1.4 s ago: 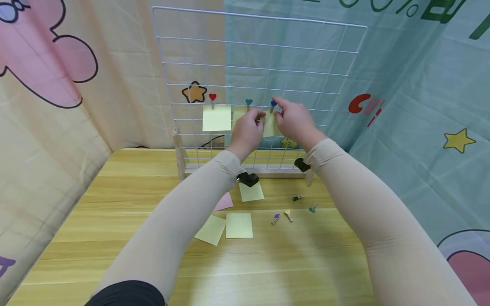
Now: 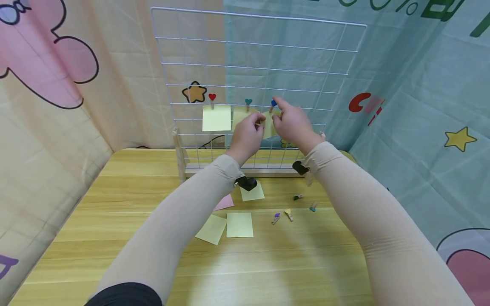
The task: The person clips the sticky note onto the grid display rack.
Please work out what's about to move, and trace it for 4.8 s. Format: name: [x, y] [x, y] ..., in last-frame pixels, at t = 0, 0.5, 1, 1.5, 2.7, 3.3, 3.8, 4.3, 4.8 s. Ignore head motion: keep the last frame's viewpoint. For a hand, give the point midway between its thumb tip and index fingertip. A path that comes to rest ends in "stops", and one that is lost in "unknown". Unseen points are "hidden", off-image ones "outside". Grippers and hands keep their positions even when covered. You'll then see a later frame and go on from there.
left hand: [264, 121] [265, 123] [265, 123] [264, 121] [253, 155] [210, 208] [211, 214] [213, 212] [213, 210]
right hand: [271, 105] [271, 106] [271, 106] [272, 104] [282, 117] [290, 178] [300, 199] [302, 203] [301, 204]

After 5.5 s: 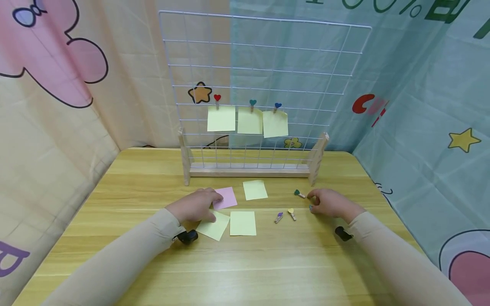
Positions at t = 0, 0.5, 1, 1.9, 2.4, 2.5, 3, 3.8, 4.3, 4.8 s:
yellow sticky note: [214, 225] [214, 225] [214, 225] [214, 225] [214, 225] [214, 225] [214, 224] [212, 223] [216, 217] [217, 207]
light blue heart clip: [312, 207] [312, 207] [312, 207] [310, 203] [309, 200] [309, 200] [309, 197] [306, 194] stops
left hand: [216, 210] [216, 209] [215, 210] [215, 212] [214, 213] [215, 214] [211, 221] [208, 215] [211, 208] [215, 198]
right hand: [308, 205] [309, 206] [307, 206] [307, 205] [308, 204] [308, 203] [305, 202] [303, 199] [302, 197] [300, 197]

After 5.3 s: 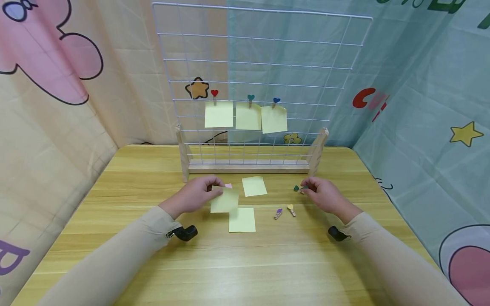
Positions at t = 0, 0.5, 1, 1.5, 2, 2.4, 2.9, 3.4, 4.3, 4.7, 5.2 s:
yellow sticky note: [224, 200] [229, 197] [230, 196] [230, 198] [229, 200] [230, 203] [230, 204] [231, 203] [233, 200] [235, 196] [235, 196]
light blue heart clip: [304, 187] [303, 185] [302, 183] [301, 184] [300, 185] [299, 185] [298, 186] [297, 188] [296, 189] stops

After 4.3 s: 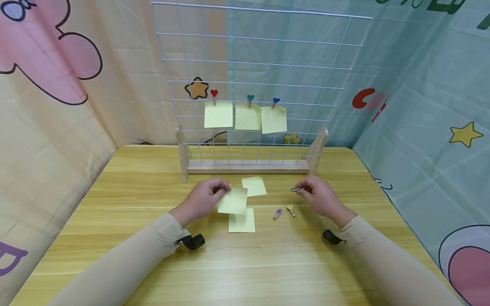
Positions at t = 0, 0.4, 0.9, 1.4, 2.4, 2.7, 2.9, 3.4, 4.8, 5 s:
yellow sticky note: [233, 201] [235, 196] [235, 197] [234, 197] [234, 195] [235, 195] [235, 195] [236, 195] [262, 177] [269, 171]
light blue heart clip: [296, 190] [295, 191] [295, 193] [295, 193] [293, 195] [293, 196] [292, 197] [290, 196] [290, 181] [292, 177]
left hand: [226, 191] [228, 191] [228, 193] [227, 193] [228, 192] [228, 192] [228, 192] [228, 191] [257, 172] [263, 166]
right hand: [296, 192] [296, 194] [295, 194] [295, 195] [294, 197] [293, 198] [293, 199] [291, 198] [292, 183] [293, 179]

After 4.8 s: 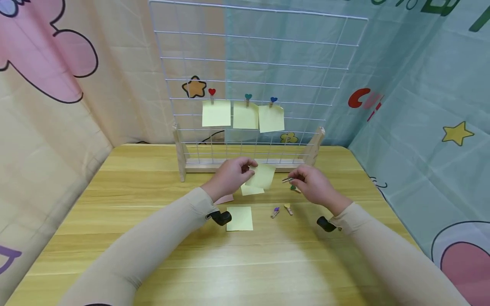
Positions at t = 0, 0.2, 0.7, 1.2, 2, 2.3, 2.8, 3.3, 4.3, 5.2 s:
yellow sticky note: [260, 176] [266, 170] [281, 148] [289, 130] [294, 118] stops
light blue heart clip: [288, 179] [289, 175] [295, 152] [301, 126] [305, 105] [304, 101] [301, 101] [306, 101] [302, 101] [301, 100]
left hand: [254, 170] [261, 165] [274, 143] [285, 125] [287, 112] stops
right hand: [289, 181] [290, 177] [297, 153] [303, 127] [305, 104] [304, 101] [301, 100] [304, 101] [300, 97] [303, 95]

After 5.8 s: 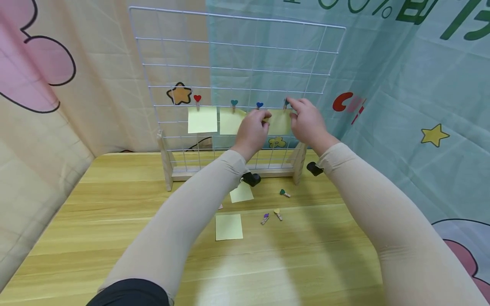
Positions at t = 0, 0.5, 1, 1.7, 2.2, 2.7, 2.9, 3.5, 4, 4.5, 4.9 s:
left hand: [269, 119] [257, 125] [236, 150] [224, 178] [222, 190] [219, 210] [218, 217] [217, 224] stops
right hand: [288, 104] [291, 118] [287, 146] [280, 168] [276, 178] [277, 189] [277, 191] [278, 196] stops

